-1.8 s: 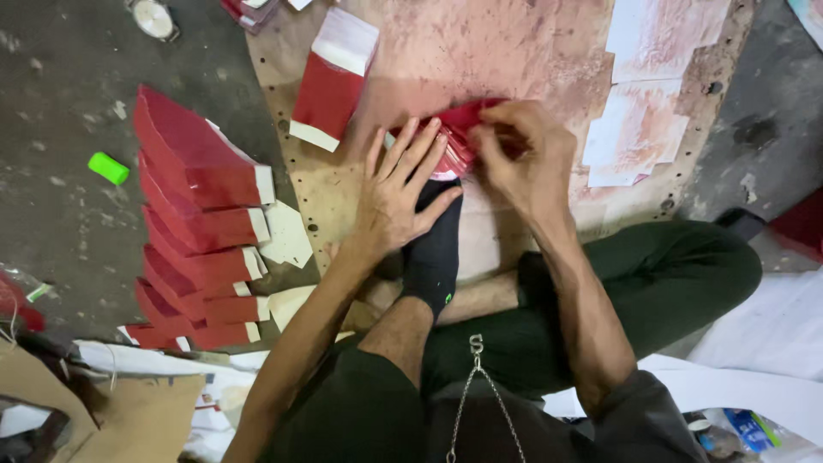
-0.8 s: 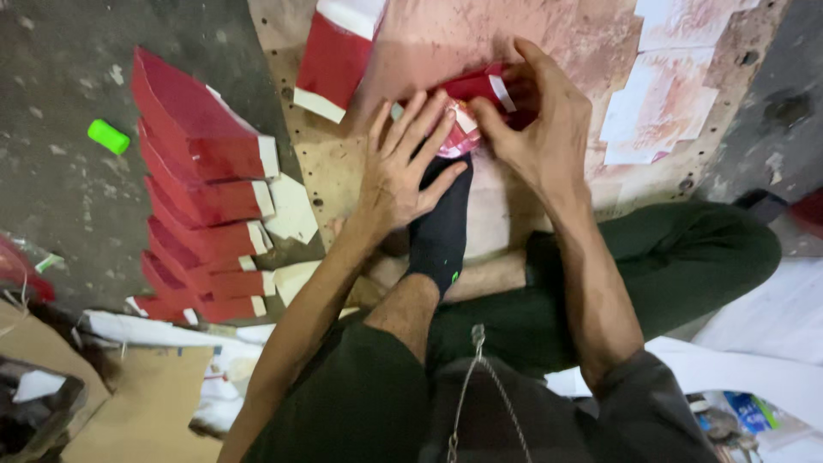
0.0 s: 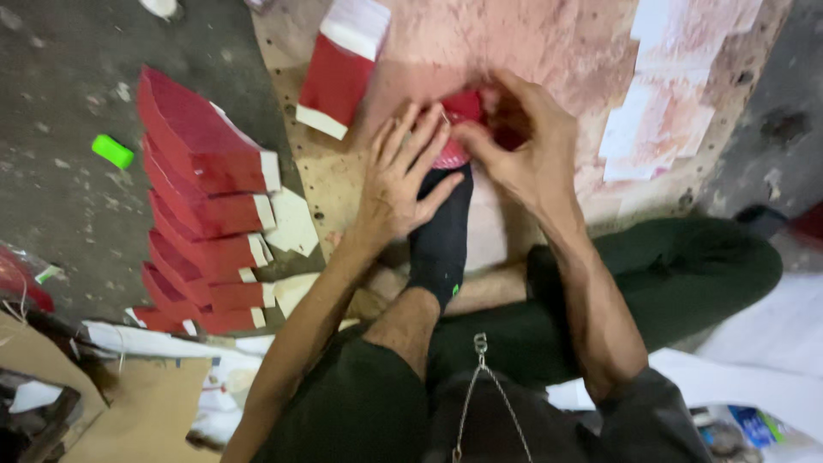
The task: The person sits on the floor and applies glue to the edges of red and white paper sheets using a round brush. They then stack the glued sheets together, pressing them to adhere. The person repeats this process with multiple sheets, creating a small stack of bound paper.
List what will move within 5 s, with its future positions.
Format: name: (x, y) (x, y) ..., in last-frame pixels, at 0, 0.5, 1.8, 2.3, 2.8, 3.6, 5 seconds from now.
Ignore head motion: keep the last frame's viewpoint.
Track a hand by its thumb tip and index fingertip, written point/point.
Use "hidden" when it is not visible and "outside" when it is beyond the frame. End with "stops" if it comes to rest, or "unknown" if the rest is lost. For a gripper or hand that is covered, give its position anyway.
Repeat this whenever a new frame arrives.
right hand: (471, 117)/(501, 63) (477, 113)/(505, 69) (477, 116)/(496, 92) (472, 116)/(491, 90) (464, 128)/(488, 92) (464, 111)/(483, 69) (465, 113)/(482, 74)

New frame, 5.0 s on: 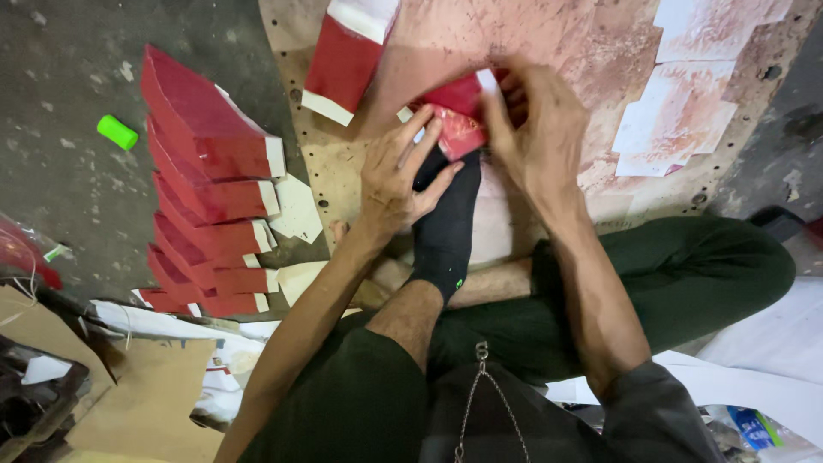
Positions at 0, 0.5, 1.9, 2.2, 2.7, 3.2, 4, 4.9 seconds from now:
stack of folded red paper sheets: (458, 109) (464, 105) (471, 110) (496, 97) (548, 105) (528, 119) stops
stack of red and white paper sheets: (348, 58) (348, 58) (348, 58) (348, 58) (348, 58) (344, 51) (418, 166) (467, 148)
left hand: (455, 167)/(435, 117) (454, 163)/(427, 110) (441, 160)/(426, 122) (455, 153)/(448, 105) (516, 191)/(533, 127) (331, 78)/(287, 28) (426, 171)/(407, 134) (451, 169)/(455, 138)
right hand: (471, 103)/(489, 62) (455, 129)/(473, 99) (462, 121)/(485, 81) (471, 137)/(477, 99) (540, 134)/(561, 103) (701, 186)/(790, 144) (462, 184)/(477, 137) (489, 157)/(503, 170)

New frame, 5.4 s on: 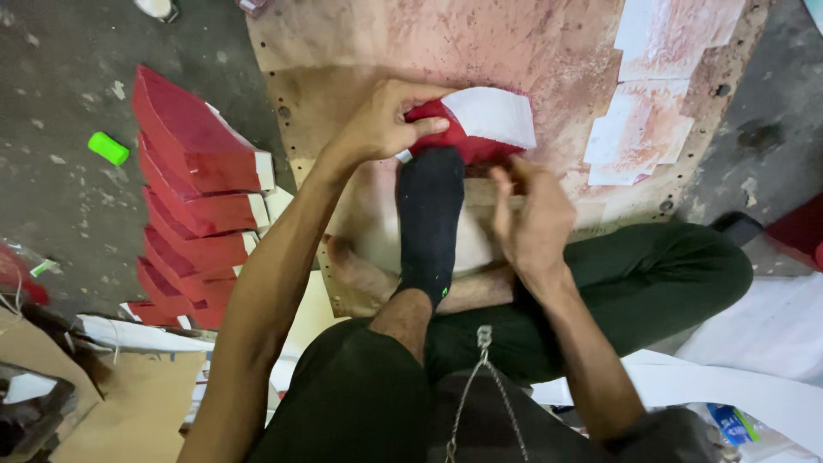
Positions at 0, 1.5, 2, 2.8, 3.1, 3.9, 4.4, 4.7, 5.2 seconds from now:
stack of red and white paper sheets: (471, 125) (460, 117) (463, 107) (462, 107) (458, 112) (454, 104) (455, 102) (459, 118) (455, 114)
left hand: (442, 128)/(457, 97) (445, 176)/(447, 128) (453, 179)/(446, 130) (454, 182)/(444, 129) (452, 177)/(443, 125) (449, 175)/(437, 120) (450, 169)/(437, 117) stops
right hand: (495, 166)/(509, 151) (496, 114)/(516, 98) (495, 117)/(508, 104) (481, 123)/(504, 100) (484, 112)/(501, 91) (475, 110)/(489, 89) (475, 114)/(492, 84) (478, 99)/(493, 85) (476, 105)/(489, 86)

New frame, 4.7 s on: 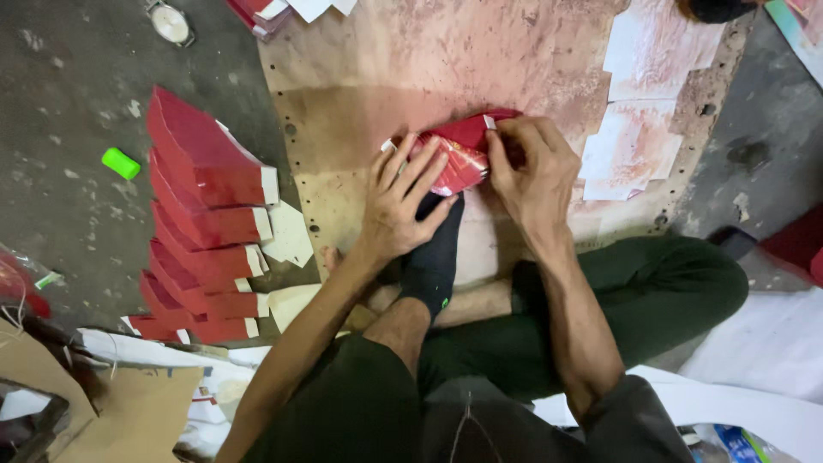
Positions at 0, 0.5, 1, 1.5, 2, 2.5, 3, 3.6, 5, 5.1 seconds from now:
stack of red and white paper sheets: (460, 150) (457, 147) (452, 146) (451, 137) (454, 129) (457, 120) (453, 117) (447, 140) (443, 124) (446, 117)
left hand: (451, 191)/(441, 143) (447, 190)/(435, 141) (449, 192)/(433, 140) (447, 188)/(432, 136) (447, 185)/(431, 132) (449, 182)/(432, 126) (447, 181)/(431, 133) (449, 182)/(430, 136) (438, 175)/(420, 133) (435, 175)/(420, 134)
right hand: (480, 126)/(494, 113) (478, 132)/(490, 115) (474, 138)/(483, 119) (470, 133)/(479, 112) (463, 132)/(478, 111) (459, 137)/(476, 112) (457, 132)/(477, 106) (467, 124)/(474, 108) (450, 126)/(456, 103) (440, 135)/(455, 104)

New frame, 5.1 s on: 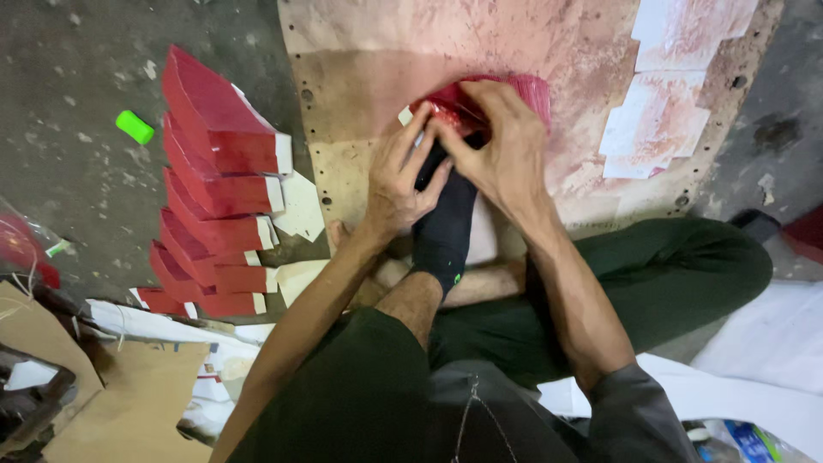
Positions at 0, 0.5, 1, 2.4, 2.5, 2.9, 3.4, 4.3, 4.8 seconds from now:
stack of red and white paper sheets: (460, 108) (461, 117) (487, 106) (495, 155) (504, 136) (499, 122) (457, 108) (457, 135) (506, 176)
left hand: (447, 168)/(434, 125) (446, 166)/(425, 120) (465, 178)/(470, 117) (493, 143)/(497, 125) (495, 146)/(502, 124) (467, 162)/(497, 92) (473, 169)/(432, 90) (452, 134)/(458, 114) (492, 184)/(485, 151)
right hand: (454, 125)/(471, 95) (451, 125)/(471, 95) (475, 146)/(483, 116) (542, 103)/(566, 64) (552, 109)/(581, 67) (466, 216)/(526, 152) (519, 163)/(540, 76) (469, 171)/(492, 107) (576, 117)/(528, 116)

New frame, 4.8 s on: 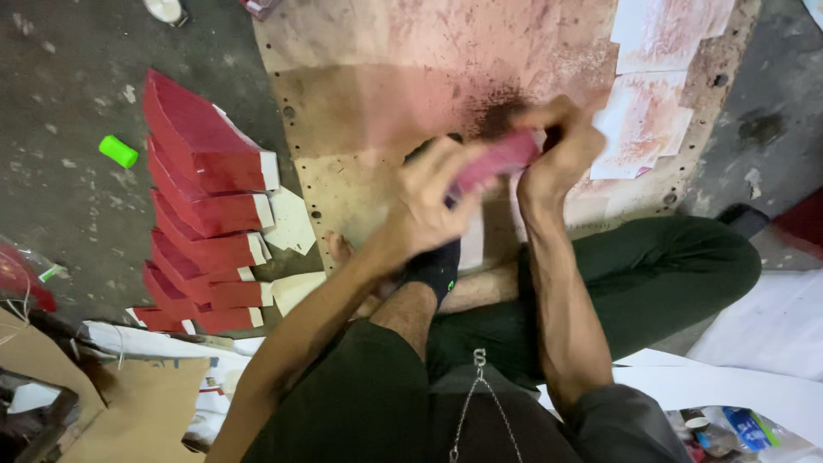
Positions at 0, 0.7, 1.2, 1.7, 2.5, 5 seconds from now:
stack of red and white paper sheets: (492, 163) (440, 108) (445, 65) (467, 77) (507, 52) outside
left hand: (479, 172)/(469, 138) (449, 92)/(433, 72) (445, 74)/(428, 59) (443, 106)/(442, 73) (466, 99)/(473, 81) unknown
right hand: (563, 97)/(513, 98) outside (434, 104)/(480, 22) (490, 94)/(506, 49) (514, 69)/(575, 5) outside

